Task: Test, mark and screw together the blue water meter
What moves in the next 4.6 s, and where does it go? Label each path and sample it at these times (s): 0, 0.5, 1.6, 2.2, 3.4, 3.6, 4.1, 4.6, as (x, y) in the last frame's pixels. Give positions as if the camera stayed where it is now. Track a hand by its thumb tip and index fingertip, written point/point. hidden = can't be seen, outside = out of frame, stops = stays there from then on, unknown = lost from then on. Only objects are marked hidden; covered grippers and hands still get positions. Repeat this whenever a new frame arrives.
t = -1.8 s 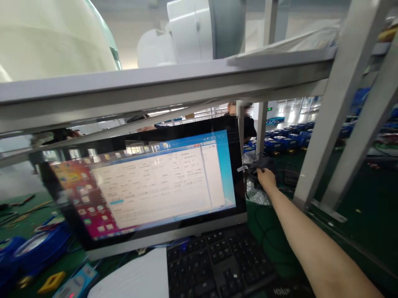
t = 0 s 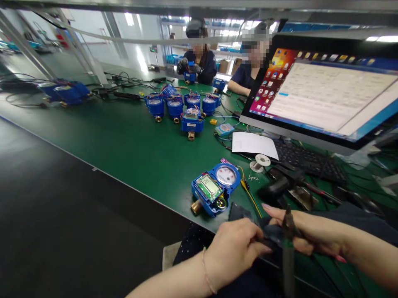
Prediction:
blue water meter: (215, 188) (215, 188) (215, 181) (216, 183) (217, 181) stops
dark grey cloth: (305, 229) (290, 229) hidden (250, 221) stops
dark-handled pliers: (289, 248) (256, 227) hidden (242, 209) (245, 203) (235, 201) (240, 198) (241, 198)
left hand: (271, 259)/(263, 245) (223, 212)/(221, 215) (214, 197)/(203, 171) (213, 212)/(201, 176) (220, 214)/(192, 172) (220, 214)/(192, 172) stops
right hand: (263, 205)/(278, 234) (261, 202)/(266, 215) unknown

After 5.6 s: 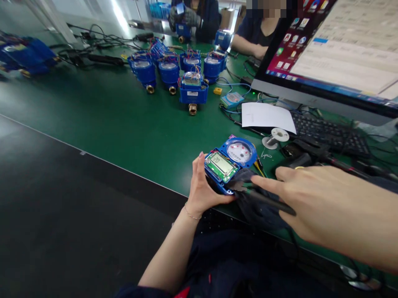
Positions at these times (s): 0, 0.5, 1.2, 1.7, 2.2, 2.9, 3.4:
blue water meter: (230, 162) (232, 164) (230, 163) (232, 164) (227, 160) (229, 158) (224, 149)
dark grey cloth: (267, 211) (314, 194) (337, 199) (349, 201) (343, 197) (337, 196) (264, 198)
dark-handled pliers: (261, 195) (265, 201) (261, 199) (264, 199) (259, 191) (267, 189) (267, 173)
left hand: (236, 196)/(200, 155) (236, 198)/(198, 156) (229, 195)/(205, 157) (231, 194)/(207, 157) (230, 190)/(202, 155) (232, 188)/(204, 152) (229, 180)/(198, 145)
right hand: (278, 201)/(254, 185) (282, 209)/(257, 187) (278, 205)/(255, 184) (279, 203)/(255, 183) (276, 198)/(252, 178) (282, 192)/(257, 176) (284, 177)/(256, 166)

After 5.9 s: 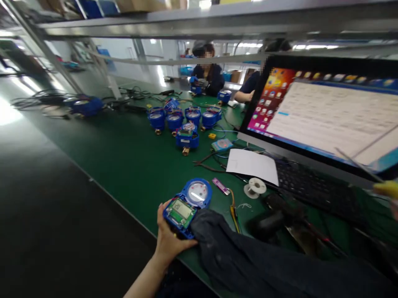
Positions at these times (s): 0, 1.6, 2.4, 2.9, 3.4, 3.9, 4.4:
blue water meter: (188, 206) (186, 204) (186, 203) (184, 205) (186, 204) (191, 207) (196, 203)
yellow-handled screwdriver: hidden (219, 213) (214, 236) (217, 239) (216, 238) (231, 245) (230, 246)
left hand: (194, 238)/(158, 205) (194, 239)/(163, 204) (192, 237)/(163, 204) (171, 240)/(184, 197) (173, 230)/(181, 200) (187, 203)/(194, 206) (194, 190)/(192, 202)

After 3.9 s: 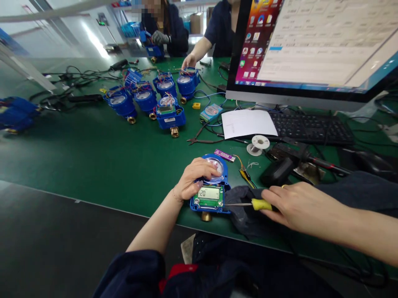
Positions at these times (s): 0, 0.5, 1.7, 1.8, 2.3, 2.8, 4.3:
blue water meter: (210, 187) (214, 181) (213, 173) (211, 172) (214, 175) (214, 175) (218, 176)
yellow-handled screwdriver: (258, 204) (256, 205) (255, 202) (253, 200) (253, 203) (252, 201) (249, 211)
left hand: (205, 185)/(212, 184) (208, 169)/(208, 181) (212, 168)/(211, 157) (210, 167)/(209, 157) (212, 169)/(212, 158) (214, 170)/(213, 158) (218, 175)/(220, 163)
right hand: (263, 205)/(269, 202) (261, 207)/(265, 202) (257, 206)/(265, 205) (258, 204)/(264, 203) (267, 200)/(264, 206) (264, 199)/(262, 205) (255, 212)/(259, 209)

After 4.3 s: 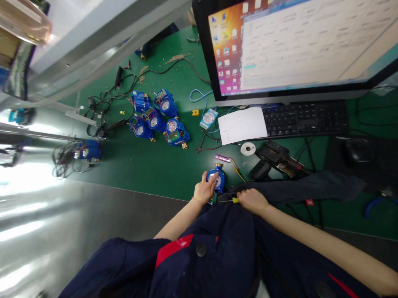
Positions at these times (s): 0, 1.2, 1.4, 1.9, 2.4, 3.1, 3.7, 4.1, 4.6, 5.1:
blue water meter: (215, 184) (212, 187) (211, 188) (210, 188) (213, 189) (207, 186) (204, 186) (203, 188) (208, 190) (209, 188)
dark grey cloth: (295, 189) (289, 194) (291, 195) (289, 195) (289, 193) (291, 194) (291, 194) (290, 195) (294, 194) (294, 194)
yellow-handled screwdriver: (235, 200) (228, 200) (254, 205) (256, 207) (255, 206) (248, 205) (246, 205) (245, 205) (228, 185) (225, 173)
left hand: (215, 183)/(217, 173) (210, 182)/(212, 172) (209, 182)/(210, 172) (206, 182)/(207, 172) (211, 182)/(212, 172) (201, 181)/(200, 170) (201, 196)/(192, 176) (198, 199)/(190, 177) (203, 201)/(195, 178) (208, 195)/(198, 184)
right hand: (238, 202)/(242, 199) (225, 209)/(229, 206) (243, 213)/(247, 212) (244, 213)/(250, 212) (244, 212)/(249, 208) (240, 210)/(243, 209) (239, 211)/(241, 208) (238, 211)/(242, 210) (217, 192)/(226, 189) (212, 177)/(218, 178)

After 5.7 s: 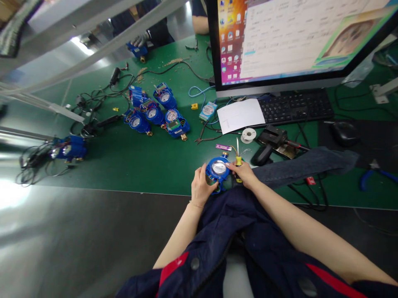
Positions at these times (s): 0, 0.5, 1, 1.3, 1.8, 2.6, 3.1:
blue water meter: (217, 173) (219, 175) (217, 179) (214, 183) (213, 181) (214, 177) (220, 172)
yellow-handled screwdriver: (239, 161) (237, 167) (237, 177) (229, 181) (230, 177) (233, 172) (240, 169)
left hand: (215, 181)/(206, 164) (210, 182)/(212, 164) (206, 187)/(212, 174) (209, 187)/(190, 168) (207, 183)/(198, 174) (210, 172)/(202, 167) (216, 174)/(203, 157)
right hand: (225, 163)/(232, 165) (226, 175)/(233, 168) (226, 188)/(233, 177) (223, 196)/(229, 182) (221, 192)/(230, 180) (223, 185)/(232, 177) (229, 172)/(236, 171)

